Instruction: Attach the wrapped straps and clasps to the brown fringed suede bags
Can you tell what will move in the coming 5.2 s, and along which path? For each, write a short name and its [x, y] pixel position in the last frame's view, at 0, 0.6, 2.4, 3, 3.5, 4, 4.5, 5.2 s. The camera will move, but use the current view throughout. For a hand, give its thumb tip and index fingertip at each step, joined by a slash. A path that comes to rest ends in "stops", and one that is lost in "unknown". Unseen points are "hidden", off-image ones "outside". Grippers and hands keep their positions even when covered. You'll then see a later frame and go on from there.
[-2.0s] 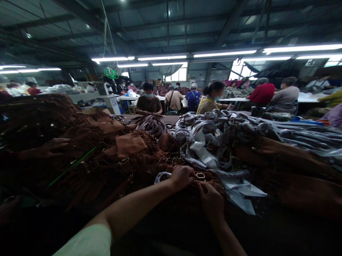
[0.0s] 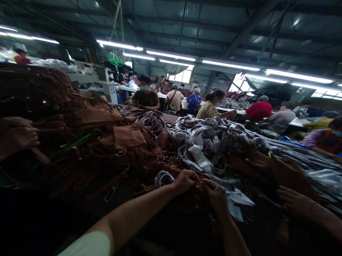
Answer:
brown fringed suede bag: [184, 195] [186, 198] [187, 177] [184, 181] [187, 181] [189, 181] [180, 181] [171, 161]
coiled white-wrapped strap: [164, 180] [164, 180] [180, 193] hidden hidden hidden hidden hidden
left hand: [201, 184]/[200, 182] [200, 188]/[196, 182] [175, 180]/[177, 179] [152, 179]/[154, 179] [148, 193]/[150, 185] [144, 201]/[151, 187] [141, 184]/[142, 182] [163, 171]/[164, 157]
right hand: [201, 182]/[200, 180] [200, 186]/[198, 185] [190, 198]/[183, 193] unknown

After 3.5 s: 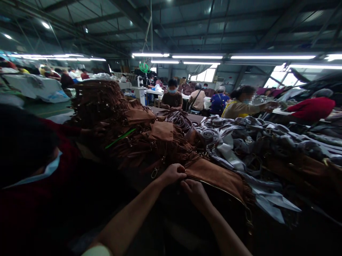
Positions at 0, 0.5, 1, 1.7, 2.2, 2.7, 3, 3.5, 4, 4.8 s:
brown fringed suede bag: [215, 178] [217, 178] [208, 177] [199, 157] [190, 161] [184, 164] [184, 164] [184, 164] hidden hidden
brown fringed suede bag: [162, 132] [162, 132] [162, 132] [162, 132] [162, 132] [162, 132] [162, 131] [181, 146] [208, 168] [220, 183]
left hand: [186, 176]/[186, 171] [183, 182]/[187, 173] [178, 169]/[179, 168] [204, 156]/[202, 147] [198, 158]/[196, 155] [201, 166]/[200, 163] [172, 140]/[169, 135] unknown
right hand: [185, 182]/[183, 187] [184, 176]/[185, 176] [224, 196]/[226, 202] [232, 163]/[226, 155] unknown

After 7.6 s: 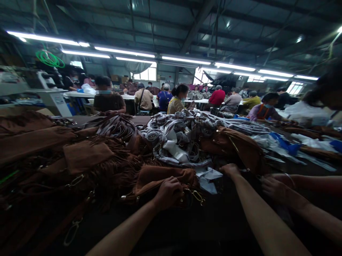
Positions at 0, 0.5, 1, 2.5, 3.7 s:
left hand: [185, 194]/[182, 194] [185, 194]/[182, 194] [184, 195]/[182, 194] [179, 193]/[184, 189] [179, 185]/[179, 186]

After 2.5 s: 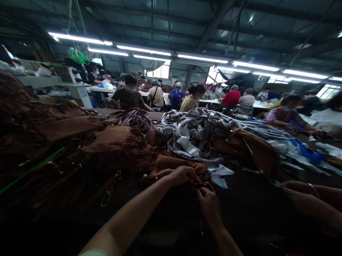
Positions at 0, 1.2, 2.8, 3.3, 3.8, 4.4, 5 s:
brown fringed suede bag: [176, 169] [177, 169] [178, 176] [178, 176] [178, 177] [178, 178] [184, 174]
coiled white-wrapped strap: hidden hidden [176, 115] [179, 113] [155, 147] [174, 160] [171, 171]
left hand: [193, 182]/[197, 179] [193, 175]/[192, 175] [175, 122]/[178, 114] [178, 119]/[180, 110] [149, 155]/[157, 143] [168, 172]/[174, 164] [194, 172]/[194, 170]
right hand: [197, 189]/[195, 193] [194, 178]/[194, 177] unknown

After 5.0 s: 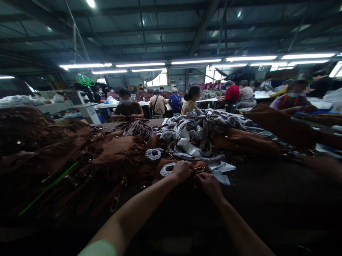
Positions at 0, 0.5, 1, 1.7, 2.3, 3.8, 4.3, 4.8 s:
brown fringed suede bag: [184, 174] [185, 174] [183, 173] [180, 172] [177, 171] [181, 179] [188, 175] [189, 172]
coiled white-wrapped strap: [168, 170] [168, 170] [168, 170] [168, 170] [168, 170] [169, 175] [169, 214] [179, 182]
right hand: [196, 175]/[195, 177] [196, 174]/[195, 177] [198, 176]/[198, 174] [207, 157]/[208, 156] [202, 172]/[201, 170] [190, 181]/[185, 167] [189, 201]/[180, 197] [195, 181]/[189, 175]

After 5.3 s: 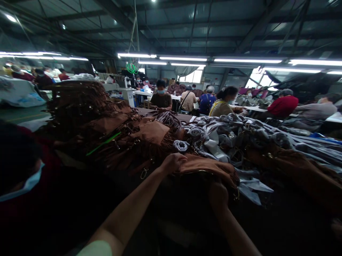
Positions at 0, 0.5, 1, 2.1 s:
left hand: [188, 163]/[189, 161] [177, 172]/[180, 172] [177, 174]/[181, 171] [183, 162]/[184, 163]
right hand: [210, 180]/[211, 178] [179, 176]/[182, 180] [179, 177]/[180, 175] [244, 201]/[242, 198]

